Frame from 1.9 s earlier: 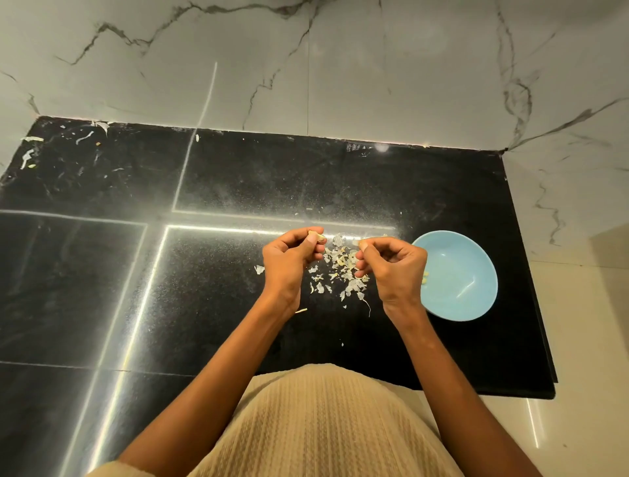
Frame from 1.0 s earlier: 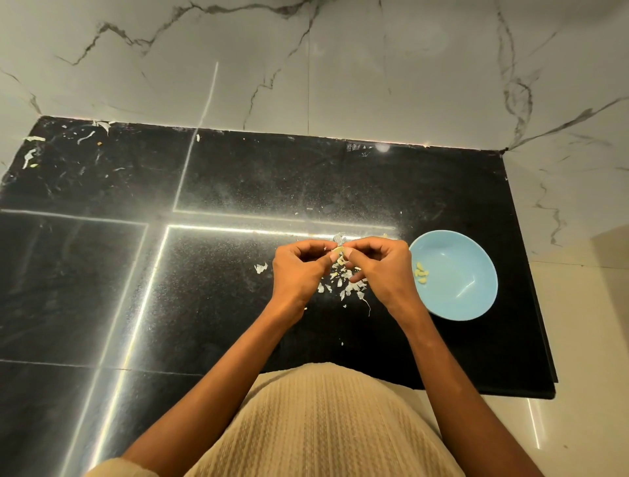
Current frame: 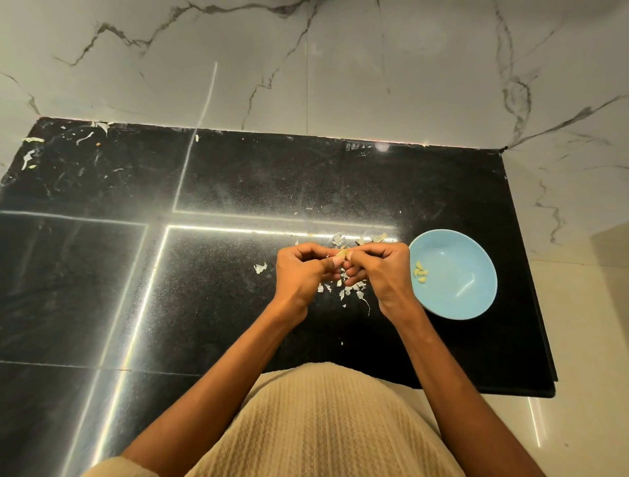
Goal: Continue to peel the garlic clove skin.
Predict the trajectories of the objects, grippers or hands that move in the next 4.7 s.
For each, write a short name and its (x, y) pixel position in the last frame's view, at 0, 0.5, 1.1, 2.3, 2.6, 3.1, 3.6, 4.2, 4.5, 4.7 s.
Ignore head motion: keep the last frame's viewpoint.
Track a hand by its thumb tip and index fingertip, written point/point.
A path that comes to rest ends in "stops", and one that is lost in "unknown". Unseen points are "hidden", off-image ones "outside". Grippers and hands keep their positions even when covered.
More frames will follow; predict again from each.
small pale garlic clove: (342, 254) (338, 248) (326, 241) (343, 252) (343, 252) (331, 239) (340, 243) stops
left hand: (341, 260)/(341, 257) (338, 256)/(343, 245) (326, 245)/(332, 235) (339, 255)/(341, 253) (339, 255)/(343, 251) (328, 243)/(337, 241) (338, 249)/(345, 250) (340, 250)/(348, 249) (340, 252)/(346, 242) (342, 248)/(345, 243)
right hand: (350, 254)/(344, 253) (352, 248)/(345, 249) (356, 253)/(349, 252) (351, 246)/(347, 249) (346, 247)/(345, 247) (354, 247)/(351, 246) (343, 243)/(344, 237) (347, 240)/(349, 243) stops

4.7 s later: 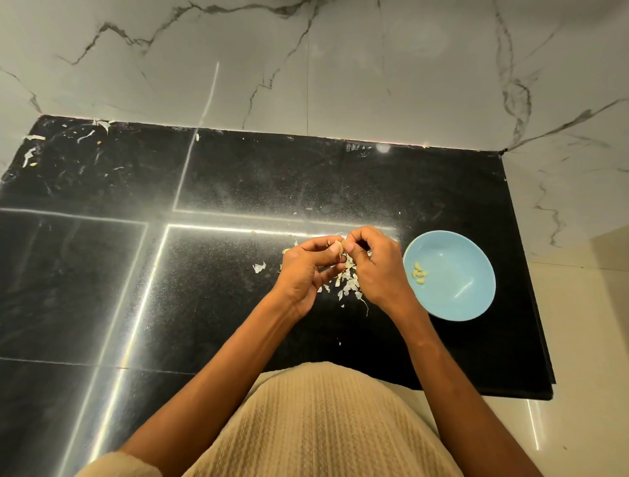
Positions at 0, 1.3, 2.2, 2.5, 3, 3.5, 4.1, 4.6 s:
left hand: (340, 248)/(343, 243) (333, 247)/(331, 249) (334, 248)/(333, 248) (333, 246)/(332, 244) (334, 249)/(335, 245) (337, 246)/(338, 239) (332, 240)/(332, 235) (333, 244)/(332, 242)
right hand: (347, 242)/(346, 248) (343, 250)/(334, 243) (347, 247)/(340, 245) (348, 245)/(341, 246) (342, 253)/(335, 247) (345, 244)/(342, 245) stops

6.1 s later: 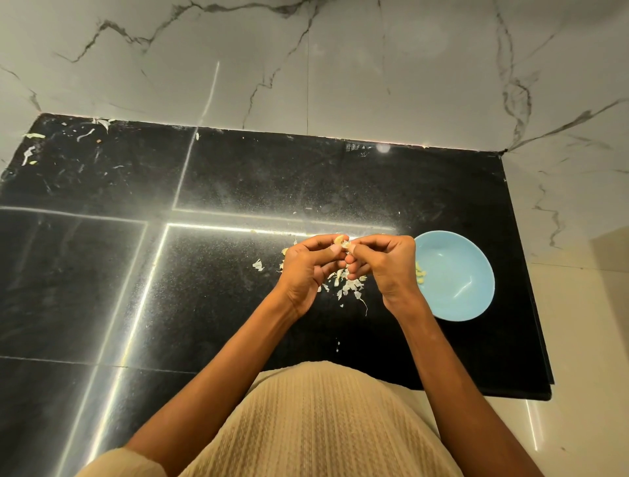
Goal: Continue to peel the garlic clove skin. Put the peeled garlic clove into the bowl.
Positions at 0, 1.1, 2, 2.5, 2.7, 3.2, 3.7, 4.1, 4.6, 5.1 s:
small pale garlic clove: (341, 241) (340, 246) (351, 253) (417, 262) (425, 277) stops
left hand: (338, 249)/(347, 240) (340, 253)/(339, 249) (344, 258)/(345, 255) (375, 265)/(381, 265) (385, 275)/(391, 268) (371, 272)/(372, 282) (336, 282)/(338, 276) (291, 270)/(294, 266) (290, 274)/(291, 264) (300, 270)/(303, 254)
right hand: (353, 246)/(348, 245) (367, 260)/(357, 251) (352, 253)/(348, 252) (416, 262)/(414, 253) (423, 275)/(420, 264) (389, 271)/(375, 267) (350, 279)/(337, 261) (324, 268)/(311, 261) (312, 263)/(306, 259) (313, 259)/(311, 260)

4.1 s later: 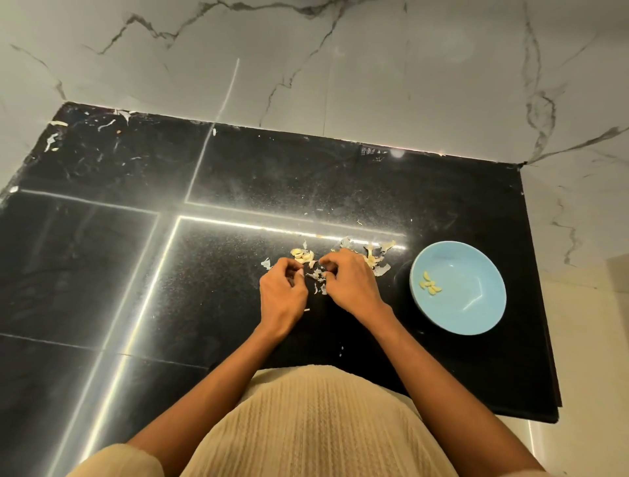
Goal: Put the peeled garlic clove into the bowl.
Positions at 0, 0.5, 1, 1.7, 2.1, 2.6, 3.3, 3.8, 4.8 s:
small pale garlic clove: hidden (311, 258) (317, 261) (336, 256) (339, 261) (342, 253) (341, 244) (348, 242) (347, 243)
left hand: (299, 271)/(302, 267) (297, 275)/(299, 265) (307, 272)/(311, 256) (336, 257)/(340, 258) (339, 270)/(345, 267) (343, 265)/(347, 258) (339, 240)/(338, 242) (346, 250)/(345, 239) (330, 249)/(341, 241)
right hand: (332, 271)/(319, 263) (320, 266)/(314, 260) (321, 262)/(320, 262) (337, 258)/(341, 256) (344, 261)/(346, 265) (355, 255)/(350, 257) (348, 246)/(346, 242) (354, 243)/(350, 237) (350, 244)/(345, 240)

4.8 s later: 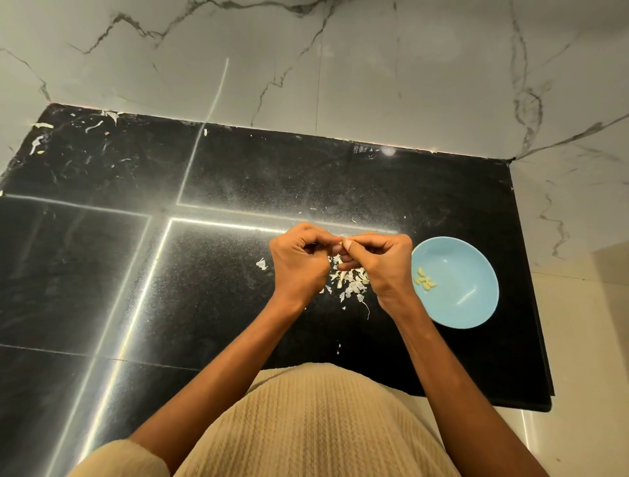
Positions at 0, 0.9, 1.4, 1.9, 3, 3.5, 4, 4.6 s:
left hand: (326, 247)/(337, 239) (343, 242)/(342, 229) (347, 236)/(347, 232) (343, 238)/(344, 235) (335, 232)/(338, 228) (344, 234)/(344, 234) stops
right hand: (346, 242)/(341, 238) (353, 236)/(349, 235) (354, 234)/(350, 235) (355, 236)/(350, 231) (356, 252)/(360, 251) (346, 243)/(351, 238) (348, 242)/(352, 240) (353, 243)/(353, 246)

